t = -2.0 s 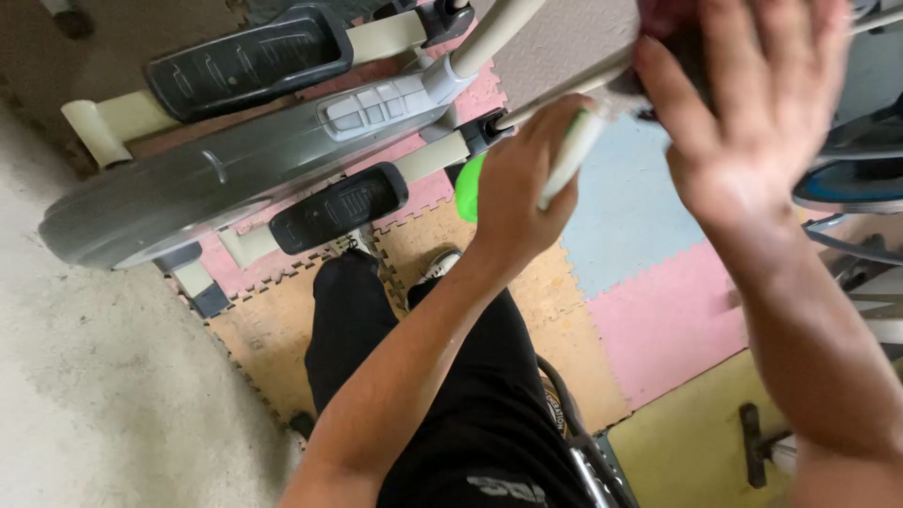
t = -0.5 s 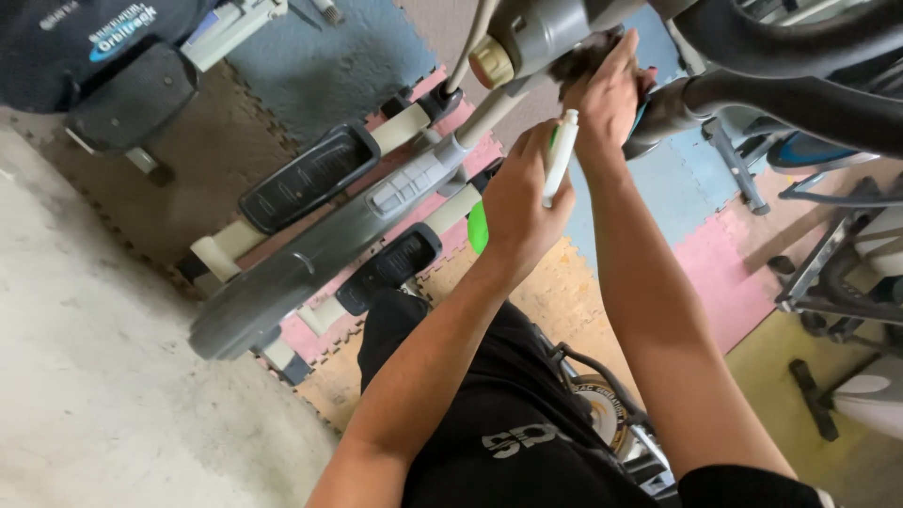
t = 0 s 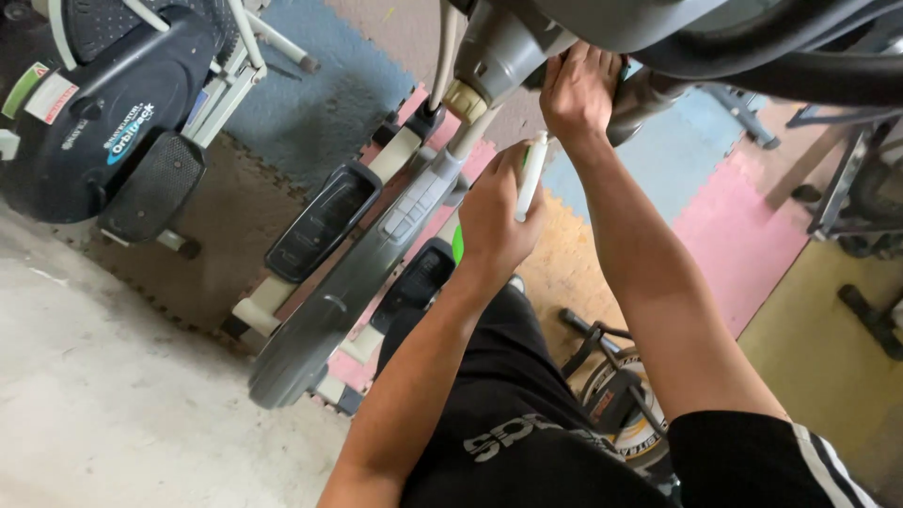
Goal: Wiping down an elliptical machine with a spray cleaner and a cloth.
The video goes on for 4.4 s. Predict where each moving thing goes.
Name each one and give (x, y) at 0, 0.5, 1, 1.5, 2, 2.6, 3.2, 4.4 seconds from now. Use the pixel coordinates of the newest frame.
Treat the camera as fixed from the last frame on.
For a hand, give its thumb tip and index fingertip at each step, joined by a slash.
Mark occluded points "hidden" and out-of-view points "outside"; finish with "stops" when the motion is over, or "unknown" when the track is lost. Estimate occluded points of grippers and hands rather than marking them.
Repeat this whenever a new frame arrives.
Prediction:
green spray bottle with white nozzle: (508, 203) (522, 199) (544, 207) (564, 203) (540, 199) (531, 202) (545, 190) (663, 155)
dark red cleaning cloth: (571, 63) (558, 83) (553, 59) (542, 49) (549, 80) (679, 72) (808, 77) (842, 145)
left hand: (539, 184)/(531, 139) (555, 181)/(546, 132) (574, 183)/(558, 143) (594, 182)/(574, 138) (570, 178)/(562, 135) (563, 192)/(564, 144) (574, 182)/(591, 137) (700, 129)/(714, 85)
right hand: (556, 61)/(585, 24) (546, 66)/(550, 42) (534, 84)/(560, 25) (534, 67)/(557, 32) (551, 107)/(555, 57) (631, 100)/(637, 57) (727, 89)/(755, 56) (800, 184)/(798, 127)

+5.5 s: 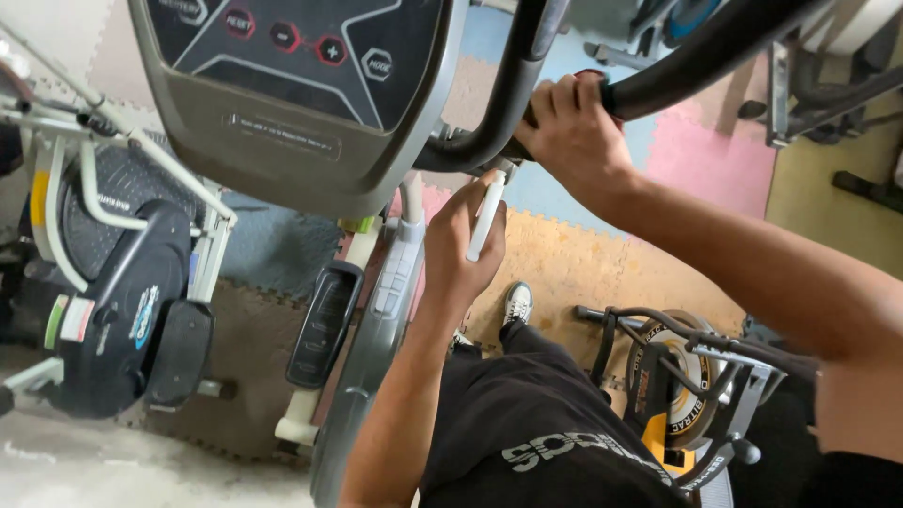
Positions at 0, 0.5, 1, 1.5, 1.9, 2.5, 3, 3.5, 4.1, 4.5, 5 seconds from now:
green spray bottle with white nozzle: (477, 233) (505, 224) (543, 180) (625, 147) (654, 167) (629, 219) (532, 210) (429, 283) (402, 276) (441, 250) (514, 162)
dark red cleaning cloth: (571, 106) (642, 93) (686, 51) (710, 45) (797, 31) (656, 106) (581, 183) (549, 85) (510, 128) outside outside
left hand: (496, 202)/(497, 171) (529, 198)/(538, 160) (578, 151)/(590, 112) (665, 109)/(671, 60) (688, 119)/(676, 82) (644, 172)/(627, 145) (545, 153)/(531, 145) (440, 232)/(430, 206) (423, 238)/(416, 200) (477, 207)/(475, 164) (569, 97)/(544, 51)
right hand: (555, 125)/(523, 95) (625, 79)/(649, 51) (628, 45)/outside (763, 39)/(659, 23) (784, 47)/outside (659, 120)/(650, 66) (597, 193)/(556, 162) (498, 156)/(474, 96) (481, 163)/(452, 139) outside outside

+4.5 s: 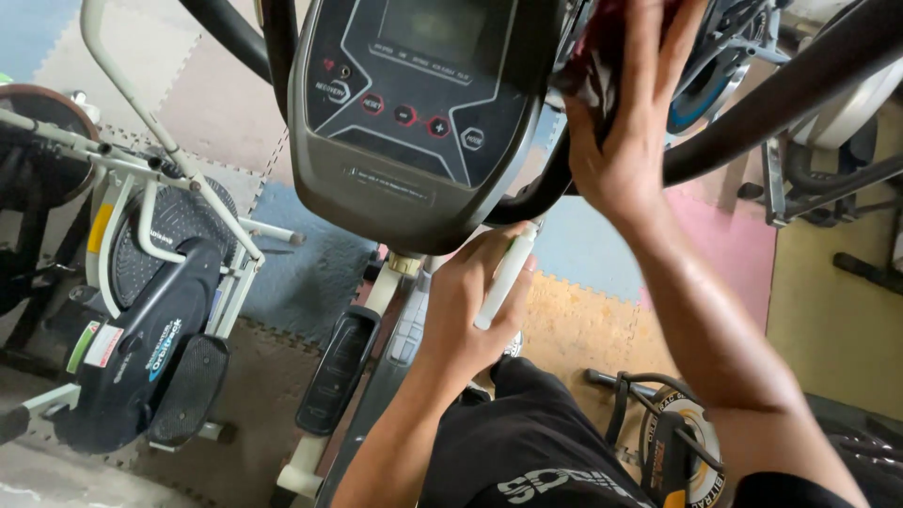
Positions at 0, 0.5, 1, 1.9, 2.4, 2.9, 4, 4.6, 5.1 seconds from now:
green spray bottle with white nozzle: (495, 296) (570, 228) (600, 173) (552, 187) (399, 259) (309, 220) (340, 229) (288, 295) (291, 308)
dark red cleaning cloth: (600, 59) (630, 69) (649, 35) (626, 80) (498, 53) (367, 5) outside (442, 30) (382, 70)
left hand: (529, 262)/(528, 227) (616, 183)/(595, 148) (654, 104)/(627, 104) (602, 123)/(588, 121) (440, 179)/(437, 176) (340, 135)/(339, 149) (367, 184)/(351, 158) (302, 235)/(291, 201) (301, 251)/(293, 229)
right hand: (583, 104)/(642, 22) (618, 69)/(668, 11) (640, 25)/outside (587, 93)/(688, 4) (457, 161)/(464, 55) (341, 93)/(300, 3) outside (406, 97)/(388, 9) (365, 146)/(331, 69)

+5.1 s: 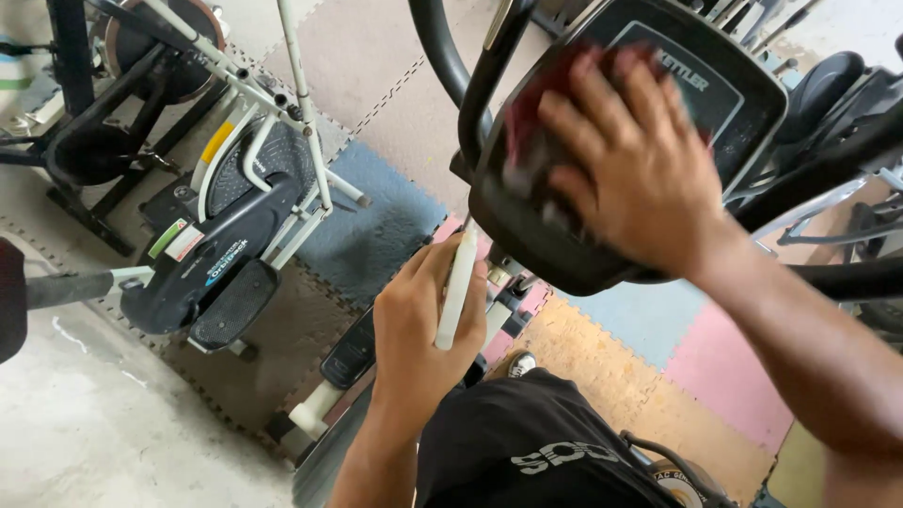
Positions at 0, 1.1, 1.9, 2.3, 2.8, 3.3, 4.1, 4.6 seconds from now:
green spray bottle with white nozzle: (451, 308) (496, 382) (577, 403) (530, 414) (441, 379) (429, 357) (452, 349) (460, 350)
dark red cleaning cloth: (586, 127) (517, 188) (600, 242) (511, 205) (508, 256) (509, 233) (512, 267) (520, 273)
left hand: (476, 264)/(471, 242) (508, 344)/(495, 322) (585, 365)/(566, 346) (536, 374)/(519, 353) (456, 344)/(450, 325) (447, 325)/(445, 309) (470, 323)/(469, 308) (479, 323)/(477, 307)
right hand: (542, 183)/(539, 111) (498, 227)/(467, 191) (562, 255)/(540, 236) (478, 247)/(484, 220) (510, 290)/(484, 271) (477, 251)/(478, 238) (518, 271)/(533, 259) (543, 240)/(507, 229)

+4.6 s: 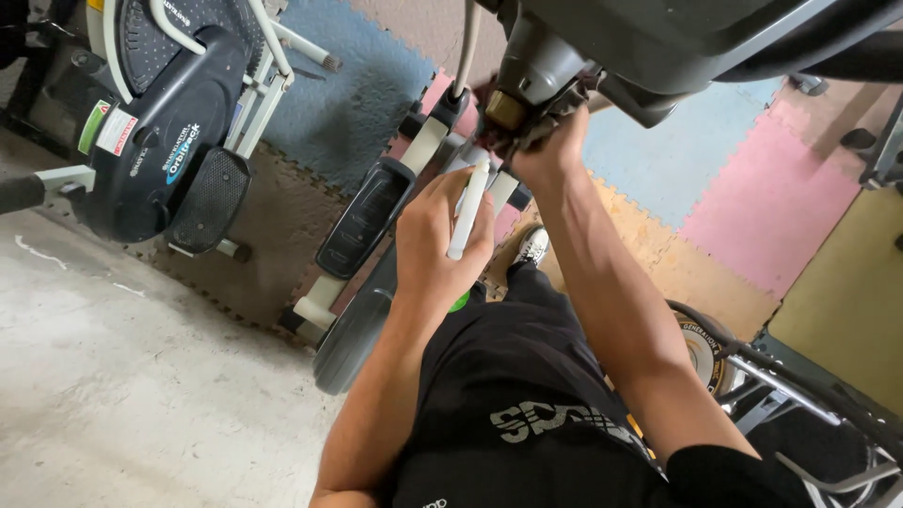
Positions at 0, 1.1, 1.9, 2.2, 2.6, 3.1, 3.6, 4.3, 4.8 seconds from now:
green spray bottle with white nozzle: (461, 233) (572, 229) (506, 374) (437, 476) outside outside (510, 429) (713, 275) (787, 198)
dark red cleaning cloth: (533, 124) (550, 110) (485, 229) (407, 345) (398, 379) (400, 393) (562, 317) (777, 173) (870, 115)
left hand: (484, 195)/(479, 173) (587, 196)/(572, 168) (492, 348)/(470, 337) (413, 456)/(405, 447) (377, 504)/(375, 491) (371, 496)/(360, 480) (504, 397)/(493, 382) (741, 235)/(729, 223) (827, 164)/(824, 142)
right hand: (564, 72)/(513, 60) (596, 51)/(550, 50) (483, 223)/(467, 202) (401, 346)/(385, 330) (389, 380)/(380, 367) (398, 399)/(385, 373) (567, 321)/(557, 294) (790, 168)/(782, 148) (885, 113)/(880, 86)

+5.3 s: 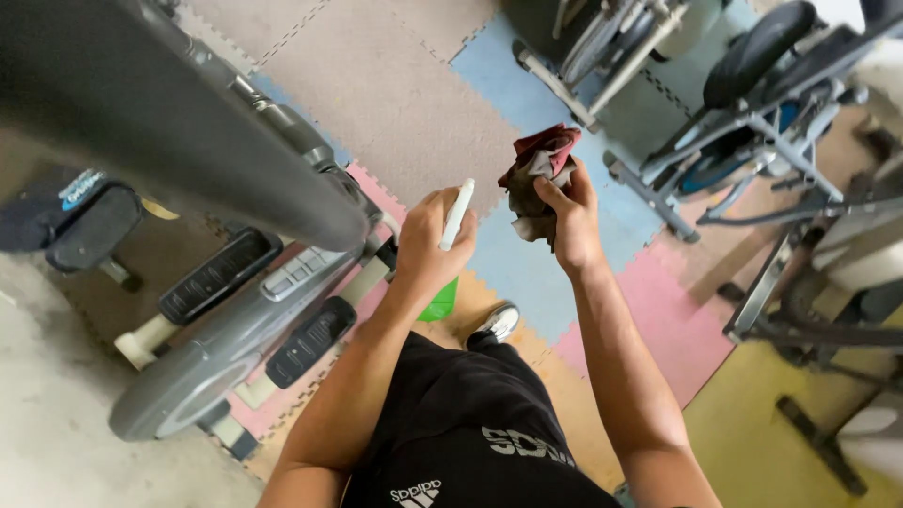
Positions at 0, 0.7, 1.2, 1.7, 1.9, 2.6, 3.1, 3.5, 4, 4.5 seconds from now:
green spray bottle with white nozzle: (447, 246) (438, 143) (382, 86) (368, 66) (377, 69) (355, 41) outside outside outside (410, 35)
dark red cleaning cloth: (539, 178) (470, 57) (342, 25) (289, 37) (213, 13) (243, 93) (256, 122) (191, 101) (244, 93) (305, 119)
left hand: (470, 214)/(463, 207) (439, 100)/(426, 85) (369, 50)/(345, 37) (329, 43)/(307, 49) (336, 46)/(319, 59) (317, 30)/(290, 40) outside outside outside/(310, 1) (376, 35)/(373, 50)
right hand: (538, 180)/(540, 153) (475, 62)/(467, 41) (349, 27)/(328, 7) (302, 42)/(267, 31) (241, 30)/(187, 4) (263, 91)/(250, 110) (294, 115)/(256, 133) (174, 81)/(155, 90) (270, 90)/(214, 81) (340, 127)/(311, 144)

